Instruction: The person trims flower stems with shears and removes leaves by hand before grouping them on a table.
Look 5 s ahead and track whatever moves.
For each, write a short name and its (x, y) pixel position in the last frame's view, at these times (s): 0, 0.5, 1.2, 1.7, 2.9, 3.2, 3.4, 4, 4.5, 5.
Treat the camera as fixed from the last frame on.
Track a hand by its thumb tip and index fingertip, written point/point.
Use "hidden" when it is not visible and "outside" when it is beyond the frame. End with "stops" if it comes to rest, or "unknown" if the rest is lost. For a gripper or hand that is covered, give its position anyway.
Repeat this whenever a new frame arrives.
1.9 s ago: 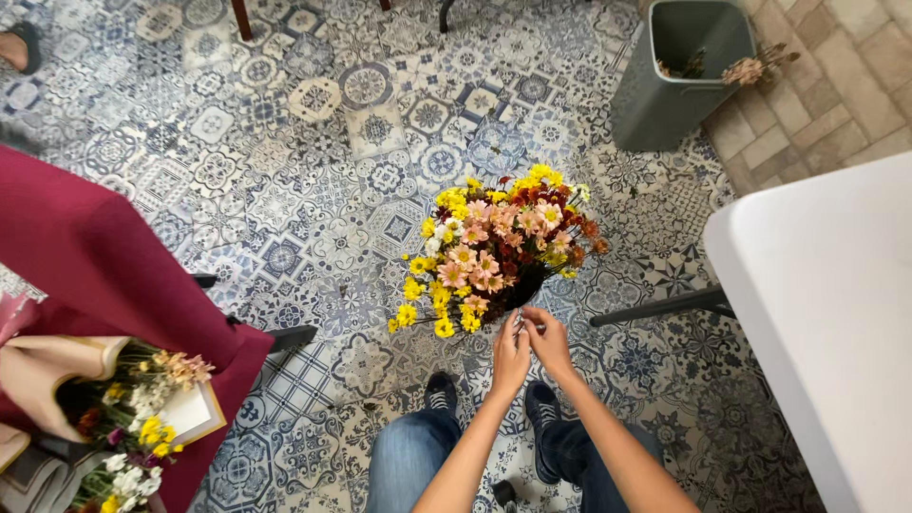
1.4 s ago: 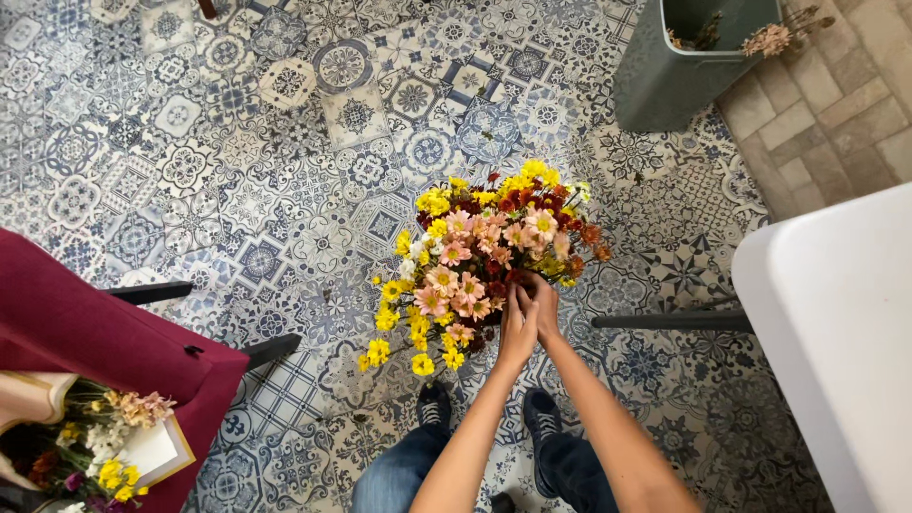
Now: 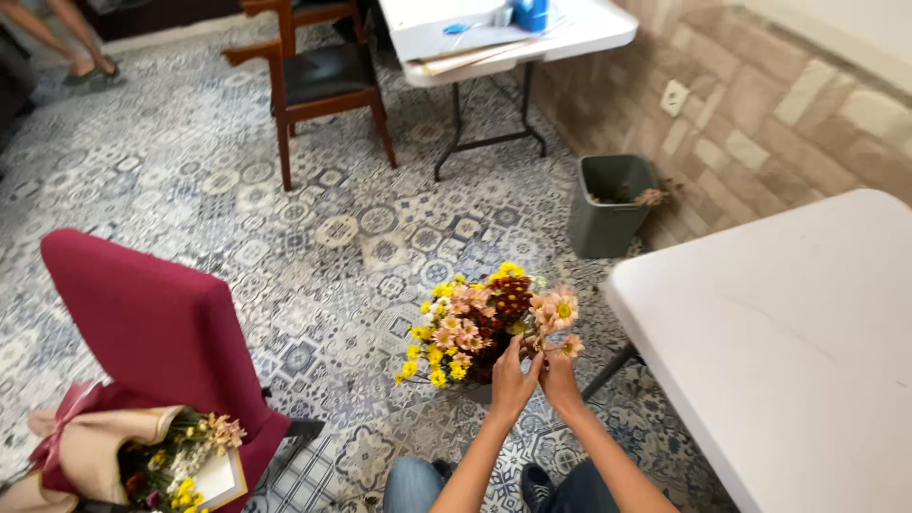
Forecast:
peach chrysanthemum stem: (551, 326) (651, 417) outside outside outside outside outside outside outside outside
left hand: (542, 353)/(526, 332) (665, 463)/(654, 420) outside outside outside outside outside outside outside outside
right hand: (524, 354)/(525, 344) (639, 450)/(635, 433) outside outside outside outside outside outside outside outside

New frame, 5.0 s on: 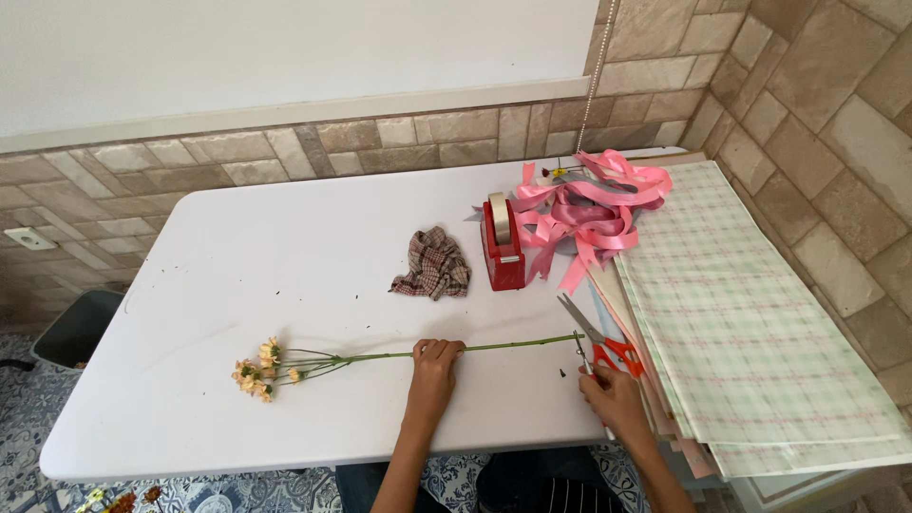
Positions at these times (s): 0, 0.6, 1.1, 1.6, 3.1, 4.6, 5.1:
peach chrysanthemum stem: (385, 355) (388, 353) (413, 349) (403, 336) (409, 300) stops
red-handled pruning shears: (591, 376) (591, 328) (550, 304) (537, 329) stops
left hand: (453, 351)/(463, 350) (454, 355)/(466, 352) (469, 362)/(476, 354) (455, 344)/(465, 343) outside outside outside
right hand: (585, 379)/(579, 376) (578, 336)/(589, 328) (545, 311)/(561, 293) (525, 311)/(537, 296) outside outside outside

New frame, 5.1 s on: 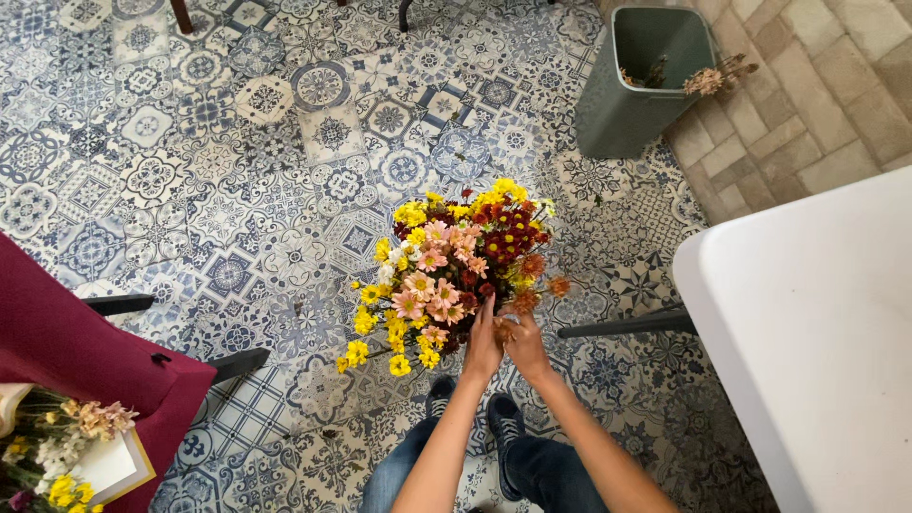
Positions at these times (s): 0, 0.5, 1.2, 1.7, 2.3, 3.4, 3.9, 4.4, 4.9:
rust-orange chrysanthemum stem: (526, 296) (528, 292) (548, 301) (590, 329) outside outside outside outside outside
left hand: (494, 330)/(492, 291) (492, 319)/(507, 310) (518, 303)/(520, 302) (564, 347)/(571, 335) outside outside outside outside outside
right hand: (499, 319)/(499, 314) (527, 331)/(520, 327) (522, 294)/(517, 283) (565, 328)/(554, 294) outside outside outside outside outside

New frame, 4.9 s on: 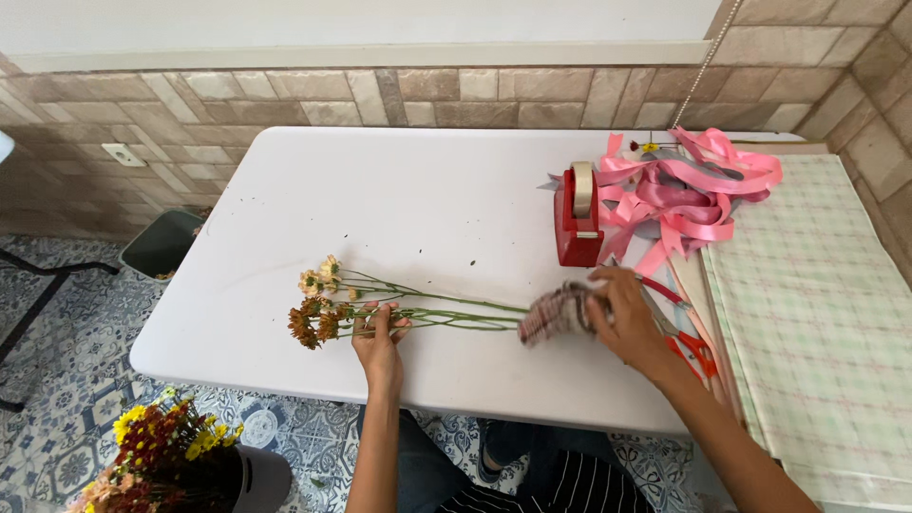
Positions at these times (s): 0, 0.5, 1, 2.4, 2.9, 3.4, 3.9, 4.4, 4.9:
peach chrysanthemum stem: (442, 298) (442, 298) (442, 298) (448, 303) (445, 304) (460, 298) (467, 296) (468, 279) (439, 268)
rust-orange chrysanthemum stem: (442, 318) (445, 314) (441, 317) (451, 314) (448, 315) (471, 305) (480, 302) (484, 281) (460, 272)
red-handled pruning shears: (638, 284) (638, 284) (638, 284) (625, 290) (628, 292) (618, 283) (618, 283) hidden hidden
brown plaid cloth: (559, 313) (558, 334) (589, 257) (557, 289) stops
left hand: (386, 307)/(377, 305) (386, 304)/(378, 303) (378, 306)/(372, 302) (388, 298)/(392, 300) (384, 299)/(388, 301) (415, 297)/(405, 291) (415, 294)/(416, 322) (352, 365)/(356, 367) outside
right hand: (586, 301)/(590, 297) (586, 339)/(564, 314) (600, 263)/(598, 242) (612, 322)/(629, 282) (611, 320)/(640, 287) (612, 316)/(628, 275) (503, 320)/(501, 314) (451, 319)/(445, 320) (240, 454)/(236, 458)

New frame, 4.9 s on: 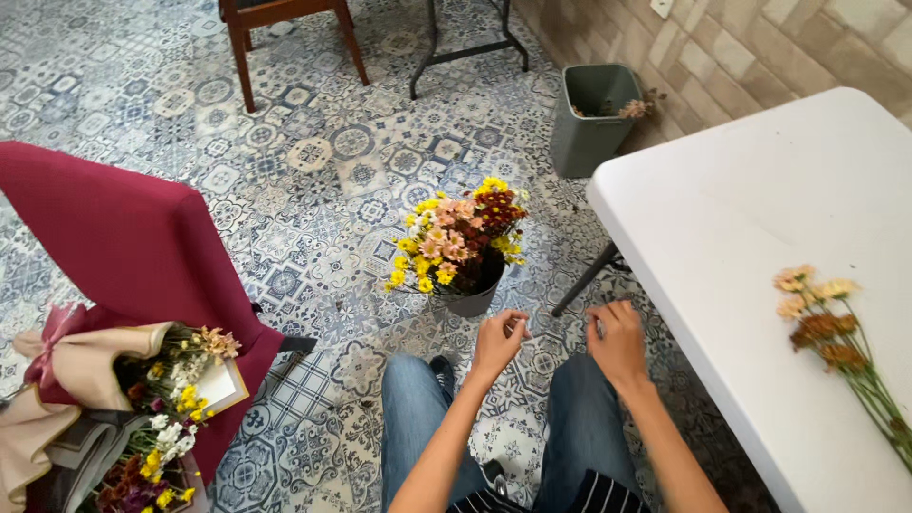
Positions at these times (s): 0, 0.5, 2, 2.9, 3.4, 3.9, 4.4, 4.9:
yellow chrysanthemum stem: hidden (421, 284) (463, 292) (546, 278) (575, 288) (684, 361) (903, 467) outside
left hand: (525, 326)/(531, 322) (459, 312)/(460, 310) (462, 297)/(459, 289) (459, 301)/(477, 309) (566, 320)/(541, 278) (723, 420)/(695, 337) (879, 449)/(865, 435) (866, 414)/(867, 429)
right hand: (596, 319)/(591, 318) (483, 296)/(479, 293) (467, 303)/(463, 285) (530, 283)/(536, 297) (551, 297)/(567, 292) (684, 387)/(687, 360) outside/(877, 490) outside

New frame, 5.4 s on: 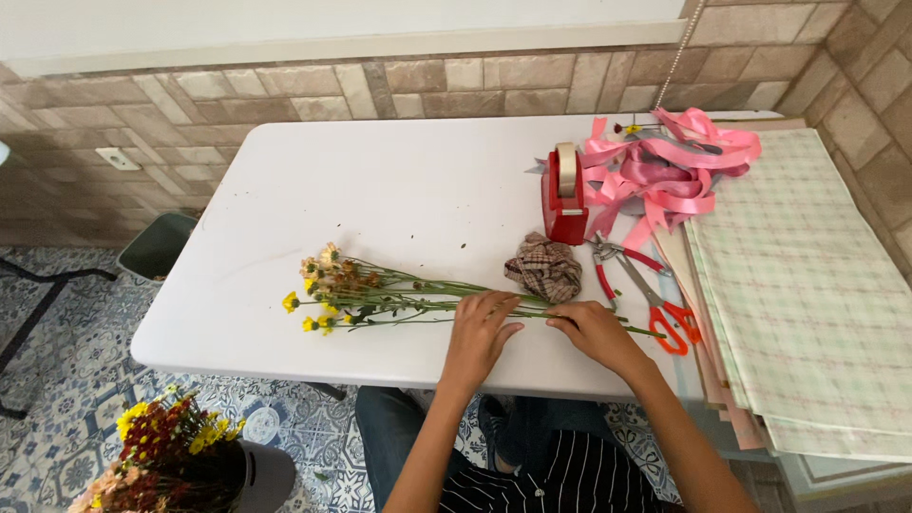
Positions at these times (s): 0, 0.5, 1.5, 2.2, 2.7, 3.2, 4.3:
brown plaid cloth: (544, 268) (533, 263) (575, 305) (627, 304) (651, 291) (629, 301) (612, 298)
left hand: (516, 321)/(511, 303) (527, 308)/(525, 310) (524, 304)/(524, 309) (525, 306)/(525, 311) (517, 303)/(522, 309) (515, 304)/(519, 308) (523, 302)/(526, 307)
right hand: (550, 320)/(545, 319) (547, 282)/(533, 254) (580, 324)/(597, 313) (628, 299)/(642, 320) (671, 272)/(658, 323) (621, 298)/(637, 326) (604, 307)/(626, 322)

